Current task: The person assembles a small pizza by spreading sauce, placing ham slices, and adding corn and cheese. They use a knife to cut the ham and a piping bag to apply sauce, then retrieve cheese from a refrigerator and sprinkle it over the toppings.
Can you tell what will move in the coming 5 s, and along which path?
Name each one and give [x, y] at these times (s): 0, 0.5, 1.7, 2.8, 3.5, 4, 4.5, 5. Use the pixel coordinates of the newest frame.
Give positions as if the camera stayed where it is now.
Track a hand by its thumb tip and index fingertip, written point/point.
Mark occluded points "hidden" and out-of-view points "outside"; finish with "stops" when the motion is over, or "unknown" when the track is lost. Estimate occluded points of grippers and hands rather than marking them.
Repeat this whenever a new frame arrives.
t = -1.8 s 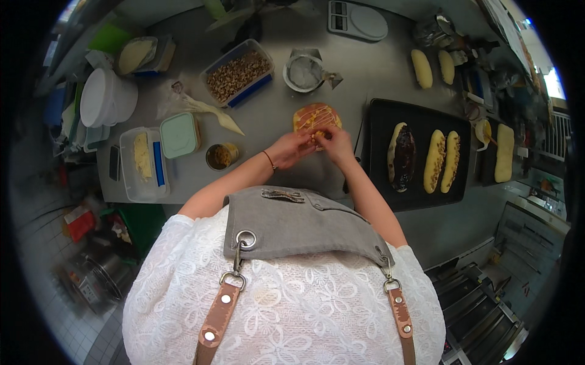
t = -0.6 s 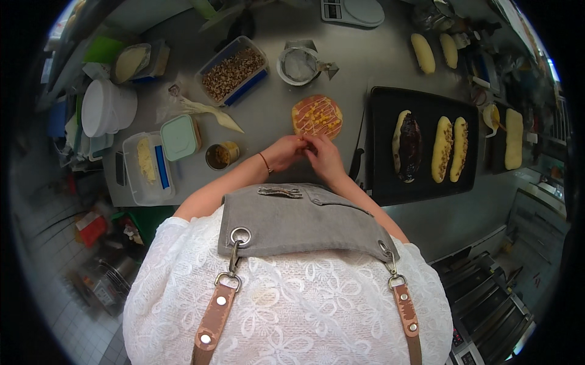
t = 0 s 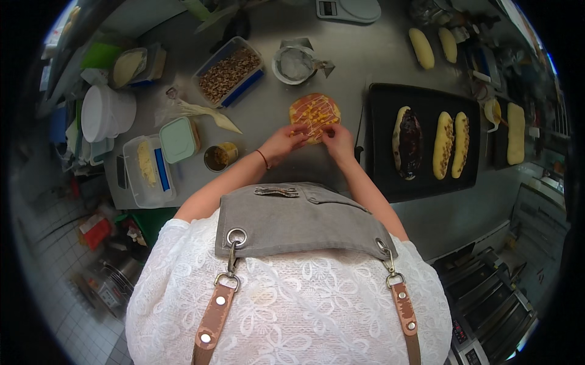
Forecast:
clear cheese container with blue clip: [149, 172] [149, 172] [149, 172] [149, 172] [149, 172] [149, 172] [146, 172] [166, 165]
left hand: [304, 134]/[307, 128] [302, 110]/[303, 97] [301, 111]/[302, 108] [275, 109]/[270, 106] [308, 125]/[315, 114] [311, 135]/[315, 115] [149, 174]/[151, 166] [138, 177]/[132, 171]
right hand: [323, 134]/[325, 129] [327, 115]/[327, 105] [329, 115]/[331, 111] [339, 140]/[341, 134] [338, 135]/[337, 130] [327, 133]/[328, 121] [236, 149]/[234, 147] [162, 188]/[152, 180]

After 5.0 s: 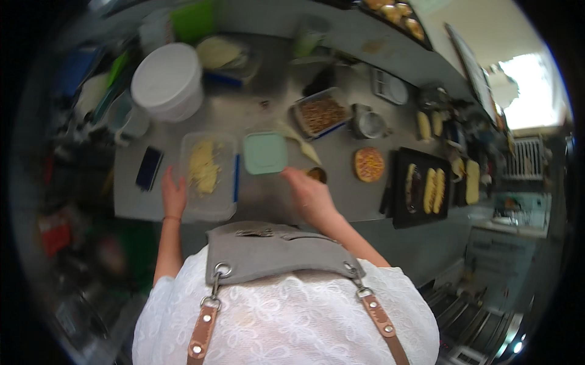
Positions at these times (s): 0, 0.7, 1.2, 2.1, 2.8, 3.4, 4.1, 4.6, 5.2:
long knife with black handle: [387, 181] [388, 183] [384, 176] [235, 198] [231, 201] [224, 194] [225, 184] [224, 185] [264, 203]
clear cheese container with blue clip: [209, 176] [214, 174] [212, 175] [212, 175] [216, 175] stops
left hand: [181, 179]/[172, 168] [261, 178]/[261, 164] [208, 209]/[201, 198] [187, 145]/[189, 137] [209, 136]/[211, 133] [210, 136]/[211, 133] [209, 134]/[210, 132] [208, 132]/[209, 130] [213, 151]/[213, 147]
right hand: [296, 188]/[288, 177] [377, 200]/[385, 196] [376, 197]/[383, 192] [258, 235]/[257, 217] [254, 246]/[255, 222] [244, 236]/[242, 216] [238, 225]/[234, 205] [238, 227]/[229, 209] [262, 237]/[260, 222]

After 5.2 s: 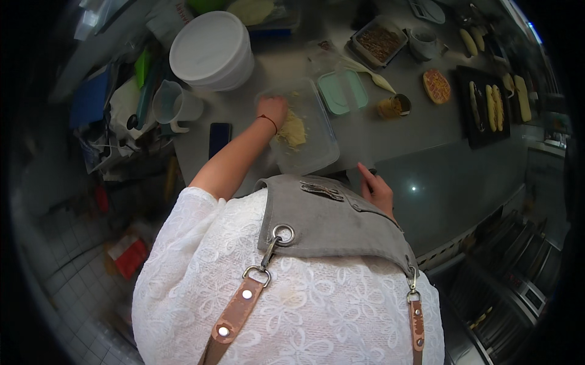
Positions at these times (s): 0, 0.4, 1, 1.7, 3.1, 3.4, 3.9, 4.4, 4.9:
long knife with black handle: [364, 141] [393, 140] [455, 115] [461, 117] [448, 90] stops
handful of shredded cheese: hidden hidden [269, 108] [259, 112] [379, 112] [371, 144] [384, 137] [432, 110] [445, 91]
left hand: [281, 109]/[279, 105] [280, 108]/[281, 101] [281, 123]/[277, 115] [269, 128]/[267, 124] [376, 111]/[373, 112] [368, 143]/[367, 143] [385, 135]/[382, 135] [432, 107]/[430, 109] [445, 92]/[443, 94]
right hand: [364, 181]/[361, 165] [389, 184]/[389, 171] [445, 155]/[449, 143] [460, 148]/[460, 138] [406, 139]/[400, 136] [376, 124]/[368, 117] [375, 131]/[373, 129] [438, 94]/[438, 93] [450, 99]/[448, 92]

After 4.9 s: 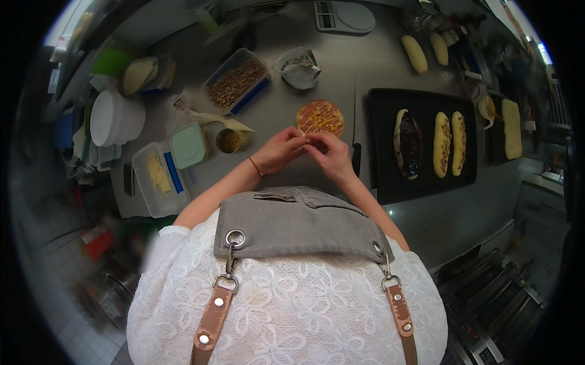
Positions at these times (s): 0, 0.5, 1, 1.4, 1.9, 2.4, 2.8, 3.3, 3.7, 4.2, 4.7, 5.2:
handful of shredded cheese: [303, 137] [317, 125] [316, 128] [318, 127] [315, 129] [307, 128] [301, 137] [305, 133] [314, 128] [323, 124] [323, 125] [323, 130]
left hand: [304, 137]/[303, 139] [318, 128]/[313, 125] [315, 131]/[316, 124] [316, 131]/[318, 125] [313, 129]/[315, 128] [307, 127]/[306, 116] [300, 132]/[303, 128] [306, 135]/[307, 129] [313, 131]/[314, 127] [320, 128]/[320, 128] [322, 125]/[324, 128] [321, 131]/[319, 133]
right hand: [309, 147]/[309, 137] [327, 129]/[326, 126] [318, 132]/[321, 126] [321, 130]/[324, 126] [317, 130]/[319, 129] [311, 126]/[312, 128] [318, 121]/[315, 115] [334, 114]/[331, 107] [315, 131]/[319, 128] [323, 124]/[325, 126] [325, 130]/[328, 131] [326, 129]/[325, 128]

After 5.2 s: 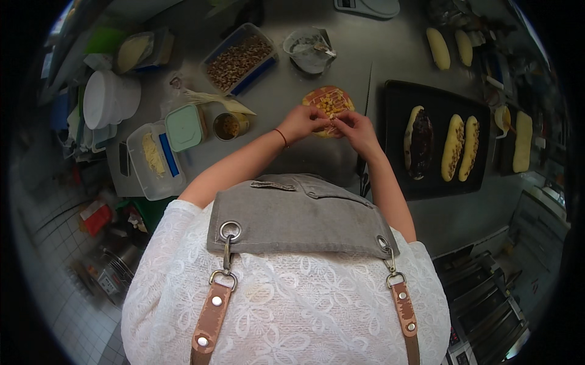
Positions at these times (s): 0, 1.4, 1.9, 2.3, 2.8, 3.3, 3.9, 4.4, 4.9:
handful of shredded cheese: [331, 120] [316, 106] [329, 111] [332, 98] [328, 111] [326, 141] [306, 111] [306, 112] [318, 133]
left hand: [328, 121]/[326, 123] [315, 108]/[317, 102] [326, 112]/[329, 109] [331, 101]/[327, 99] [326, 114]/[328, 109] [326, 142]/[332, 140] [313, 115]/[314, 108] [312, 116]/[312, 111] [317, 130]/[324, 130]
right hand: [334, 121]/[334, 119] [341, 110]/[341, 101] [329, 117]/[336, 113] [343, 104]/[346, 101] [335, 115]/[339, 106] [331, 146]/[332, 140] [336, 129]/[338, 122] [335, 128]/[337, 124] [320, 137]/[323, 127]

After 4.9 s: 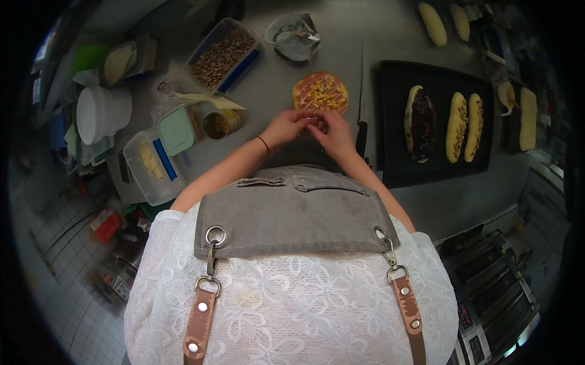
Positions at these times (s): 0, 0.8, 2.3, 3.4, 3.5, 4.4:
handful of shredded cheese: [311, 122] [317, 107] [296, 104] [287, 117] [286, 118] [300, 103]
left hand: [310, 120]/[318, 119] [314, 97]/[326, 90] [293, 95]/[302, 95] [285, 113]/[292, 109] [285, 114]/[292, 109] [292, 103]/[305, 96]
right hand: [313, 127]/[315, 116] [322, 112]/[324, 103] [337, 95]/[347, 94] [313, 98]/[317, 95] [312, 97]/[316, 93] [301, 120]/[305, 116]

